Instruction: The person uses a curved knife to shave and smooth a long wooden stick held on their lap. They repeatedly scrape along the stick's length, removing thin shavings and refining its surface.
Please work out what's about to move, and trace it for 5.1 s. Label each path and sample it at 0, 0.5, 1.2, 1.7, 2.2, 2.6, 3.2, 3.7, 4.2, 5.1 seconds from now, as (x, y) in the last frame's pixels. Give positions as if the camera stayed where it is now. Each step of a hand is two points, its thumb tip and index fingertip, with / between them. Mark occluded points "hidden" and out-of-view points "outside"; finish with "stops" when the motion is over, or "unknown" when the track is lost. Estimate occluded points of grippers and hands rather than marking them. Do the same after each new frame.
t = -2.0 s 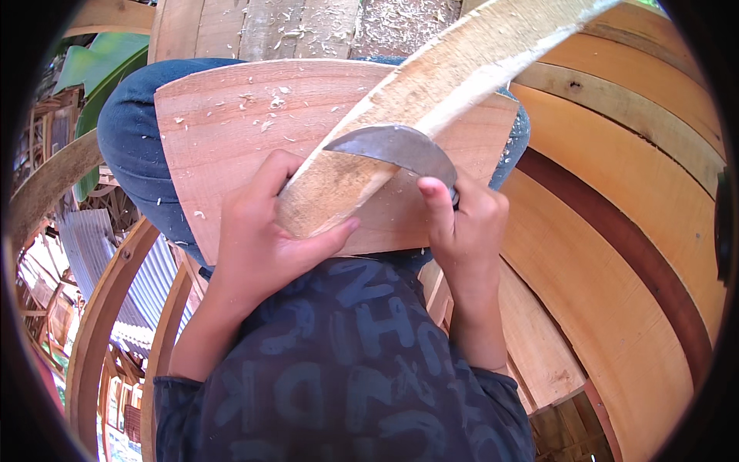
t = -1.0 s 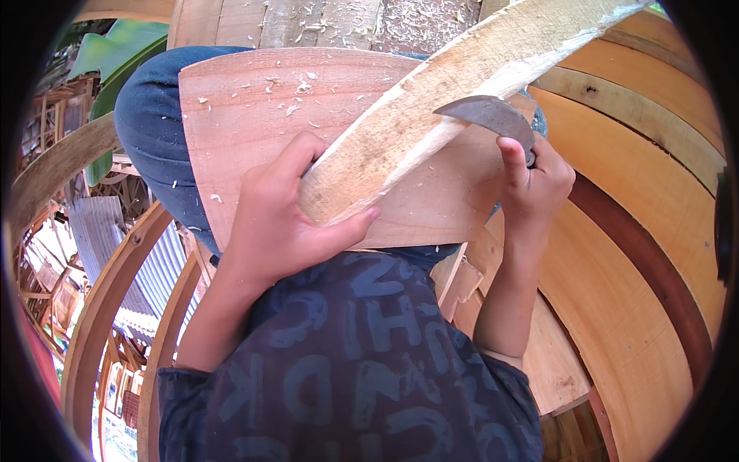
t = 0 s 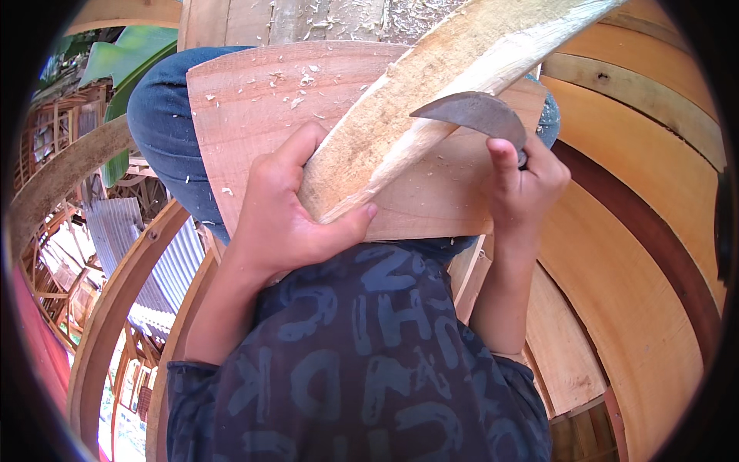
long pale wooden stick: (439, 87) (433, 79) (434, 88) (440, 84) (439, 95) (450, 94) (458, 88) (441, 99) (447, 97) (453, 68)
curved steel knife: (485, 113) (460, 120) (434, 132) (445, 118) (503, 94) (592, 84) (471, 124) (491, 97) (413, 152) (515, 71)
right hand: (482, 133)/(506, 165) (447, 149)/(497, 170) (448, 147)/(481, 171) (443, 147)/(468, 161) (479, 132)/(499, 156) (555, 107)/(529, 152) (484, 151)/(518, 181) (480, 136)/(510, 173) (446, 156)/(480, 176) (435, 99)/(437, 112)

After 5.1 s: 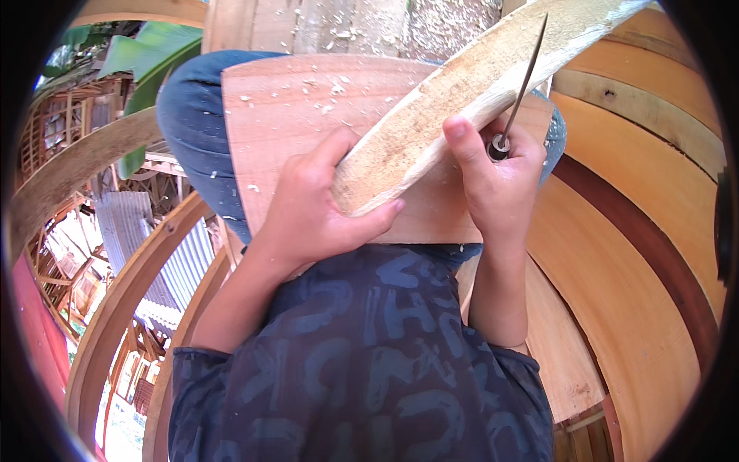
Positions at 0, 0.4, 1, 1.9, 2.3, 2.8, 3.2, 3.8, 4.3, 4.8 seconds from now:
long pale wooden stick: (468, 87) (478, 68) (447, 45) (534, 62) (476, 65) (485, 68) (474, 75) (481, 80) (469, 81) (463, 89)
curved steel knife: (522, 90) (578, 65) (415, 150) (634, 116) (428, 161) (597, 97) (433, 167) (597, 129) (475, 143) (439, 169)
left hand: (394, 205)/(373, 154) (379, 232)/(382, 128) (368, 212)/(368, 128) (378, 216)/(376, 155) (382, 208)/(376, 144) (380, 211)/(371, 151) (383, 207)/(374, 146) (383, 209)/(372, 153) (385, 207)/(372, 152) (390, 208)/(374, 156)
right hand: (452, 114)/(452, 126) (480, 71)/(478, 93) (449, 171)/(457, 175) (600, 120)/(593, 145) (417, 179)/(474, 197) (581, 108)/(569, 156) (430, 182)/(485, 196) (587, 144)/(577, 182) (478, 145)/(525, 166) (435, 185)/(494, 194)

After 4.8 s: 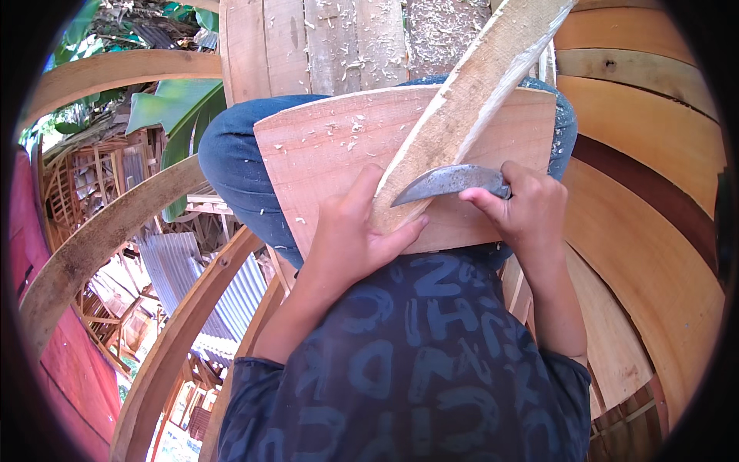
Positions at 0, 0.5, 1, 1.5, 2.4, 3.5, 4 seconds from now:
long pale wooden stick: (464, 102) (464, 100) (468, 102) (453, 97) (477, 71) (496, 49) (499, 52)
curved steel knife: (460, 178) (528, 101) (454, 168) (470, 124) (468, 123) (459, 142) (463, 148)
right hand: (457, 193)/(515, 191) (512, 122)/(553, 157) (466, 176)/(514, 186) (478, 150)/(513, 164) (491, 138)/(514, 152) (501, 138)/(516, 141) (471, 173)/(505, 181)

